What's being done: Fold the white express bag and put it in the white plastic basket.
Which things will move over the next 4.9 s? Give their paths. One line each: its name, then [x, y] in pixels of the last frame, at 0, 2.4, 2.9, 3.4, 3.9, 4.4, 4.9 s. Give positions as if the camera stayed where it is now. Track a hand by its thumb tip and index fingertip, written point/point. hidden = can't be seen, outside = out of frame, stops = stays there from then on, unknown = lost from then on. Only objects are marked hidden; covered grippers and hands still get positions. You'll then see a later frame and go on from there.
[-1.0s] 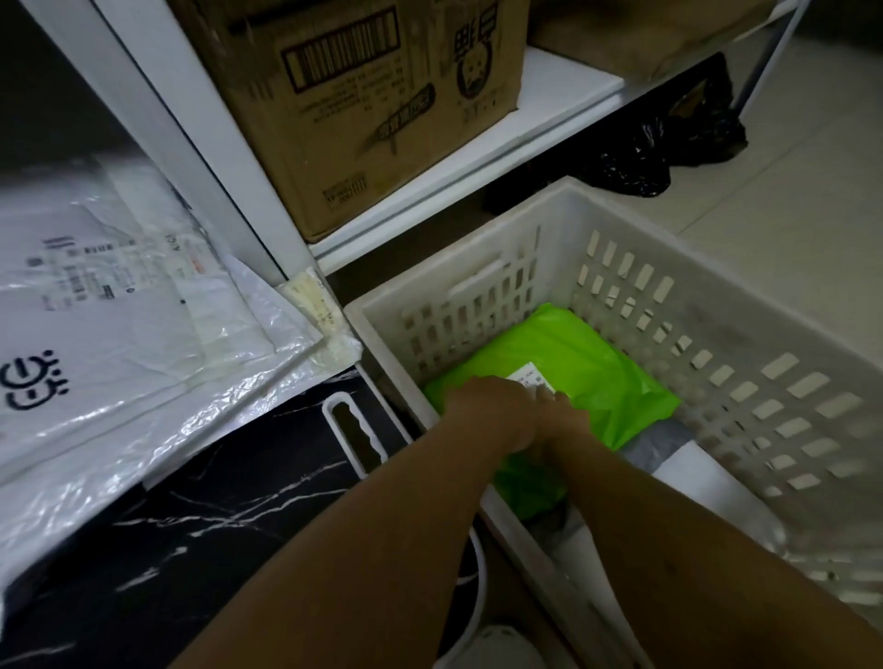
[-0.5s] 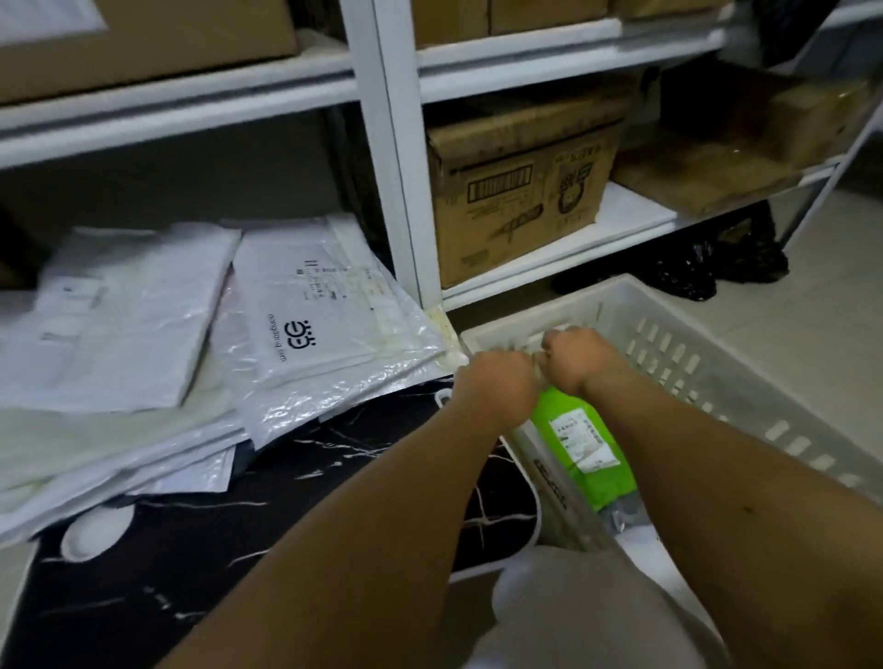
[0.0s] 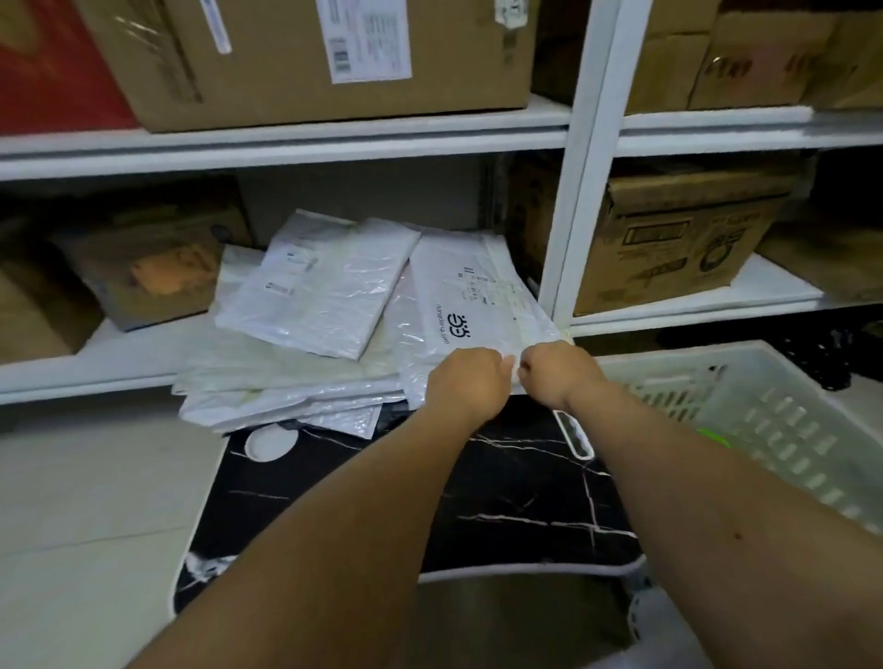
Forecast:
white express bag with shipping label: [320, 286] hidden hidden [406, 497] [396, 494] stops

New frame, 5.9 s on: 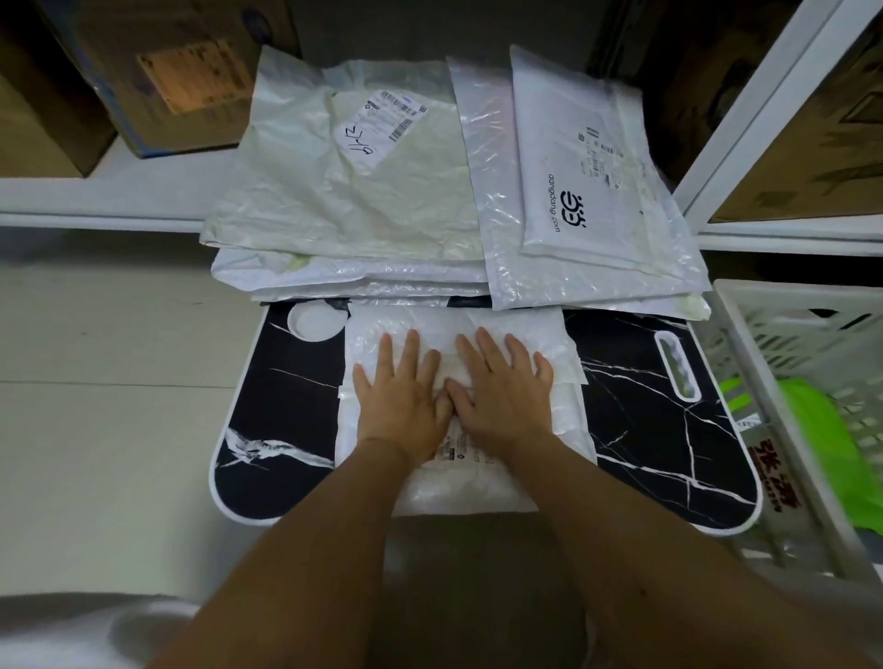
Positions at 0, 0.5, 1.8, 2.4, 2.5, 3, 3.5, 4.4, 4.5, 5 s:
white express bag with shipping label: [459, 400] [462, 404] [455, 425] [456, 416] [456, 415] [454, 422] [460, 445] outside outside outside
left hand: [444, 384]/[432, 340] [444, 348]/[433, 315] [453, 451]/[425, 401] [436, 394]/[401, 352] [433, 400]/[399, 358] [407, 398]/[367, 362] [351, 423]/[316, 411] [694, 260]/[670, 269] [820, 261]/[799, 280] outside
right hand: [453, 378]/[463, 335] [457, 349]/[477, 318] [463, 446]/[501, 404] [473, 408]/[499, 376] [470, 409]/[494, 367] [486, 400]/[493, 367] [557, 424]/[581, 409] outside outside outside

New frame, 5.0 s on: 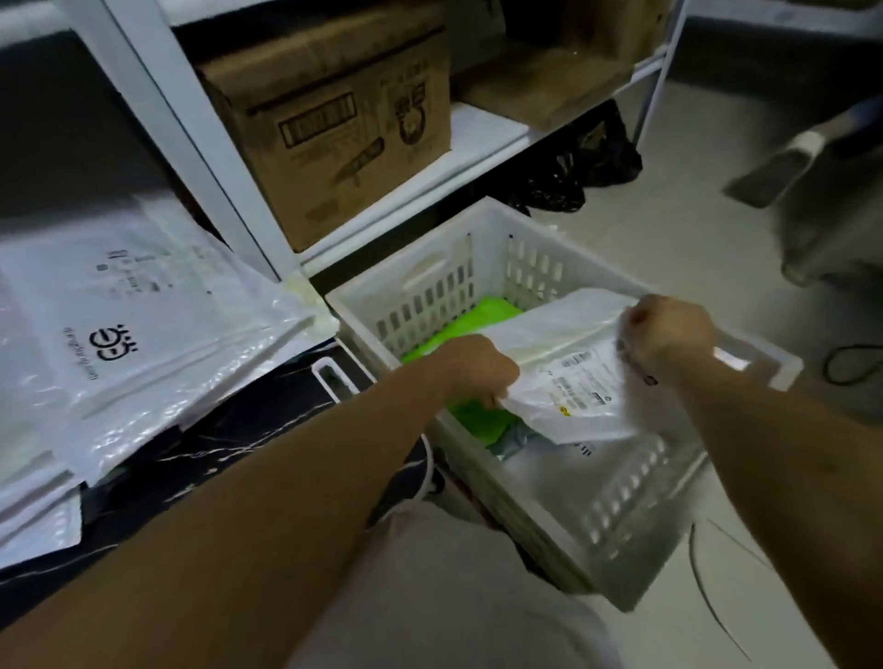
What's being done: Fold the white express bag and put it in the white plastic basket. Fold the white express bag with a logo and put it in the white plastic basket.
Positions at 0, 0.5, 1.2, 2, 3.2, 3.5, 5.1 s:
white express bag with shipping label: [579, 366] [574, 433] [572, 428] [518, 436] stops
white express bag with black logo: [124, 297] [124, 297] [124, 297] [124, 297] [124, 276] [109, 284] [187, 548]
left hand: [502, 380]/[497, 395] [526, 466]/[516, 467] [521, 426]/[519, 412] [456, 348]/[461, 351] [8, 524]/[39, 533] outside outside
right hand: [632, 310]/[639, 321] [623, 426]/[637, 402] [528, 444]/[573, 420] [469, 333]/[482, 337] [118, 364]/[112, 353] [126, 370]/[85, 354] [282, 516]/[265, 465]

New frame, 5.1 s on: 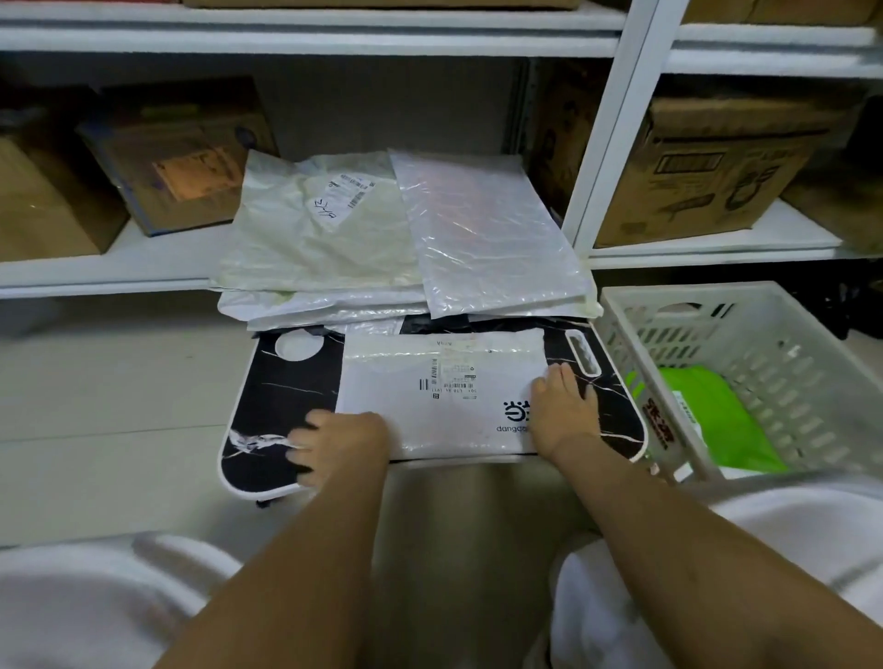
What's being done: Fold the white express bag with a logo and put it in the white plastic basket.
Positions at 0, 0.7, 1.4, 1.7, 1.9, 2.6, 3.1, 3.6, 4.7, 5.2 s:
white express bag with black logo: [444, 393] [446, 402] [447, 407] [448, 407] [446, 409] [447, 408] [451, 408] [451, 403] [449, 401] [445, 414]
left hand: [355, 424]/[313, 419] [439, 444]/[436, 409] [439, 403]/[427, 369] [434, 383]/[422, 359] [440, 374]/[425, 363] [443, 370]/[426, 343] [434, 398]/[401, 373] [434, 421]/[421, 385] [366, 416]/[339, 394] unknown
right hand: [541, 408]/[539, 371] [453, 445]/[458, 430] [445, 400]/[454, 367] [443, 393]/[461, 362] [448, 377]/[461, 359] [452, 368]/[483, 343] [447, 395]/[482, 372] [448, 405]/[460, 377] [504, 399]/[524, 384] [538, 411]/[551, 411]

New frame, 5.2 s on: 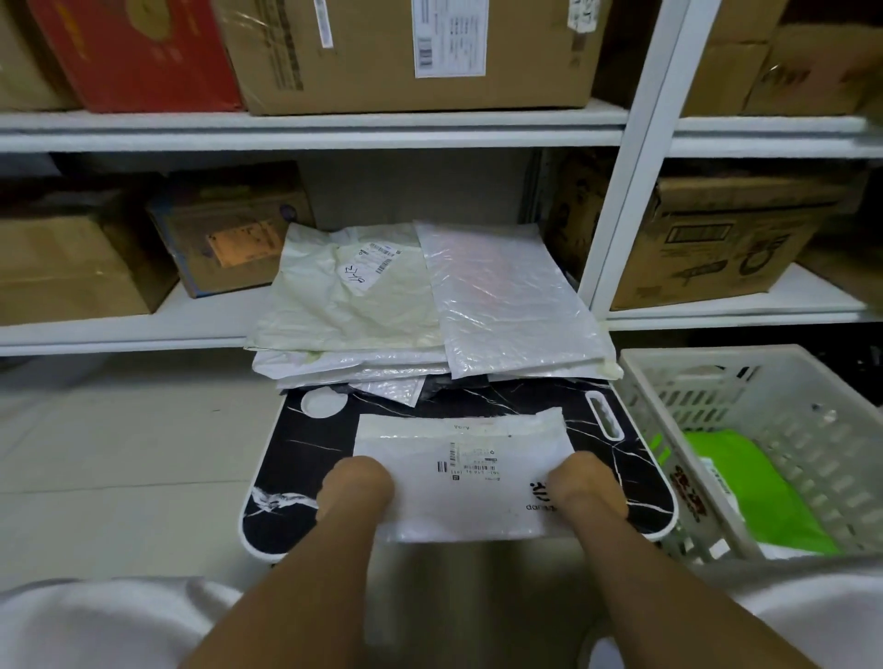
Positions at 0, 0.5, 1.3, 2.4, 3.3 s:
white express bag with black logo: [465, 476] [490, 435] [782, 389] [722, 460] [745, 484]
right hand: [560, 475]/[573, 475] [610, 428]/[625, 415] outside [652, 488]/[667, 461] [720, 414]/[724, 397]

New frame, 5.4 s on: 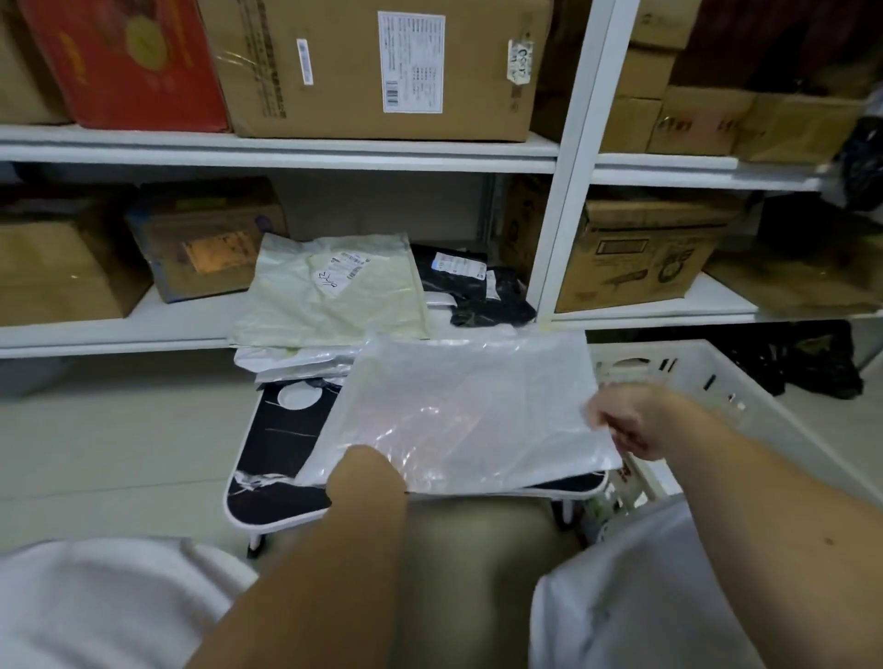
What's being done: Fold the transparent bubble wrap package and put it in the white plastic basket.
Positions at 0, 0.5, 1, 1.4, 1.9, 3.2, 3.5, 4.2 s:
transparent bubble wrap package: [466, 411] [453, 434] [441, 453] [441, 459] [448, 467] [453, 480] [451, 483] [448, 489]

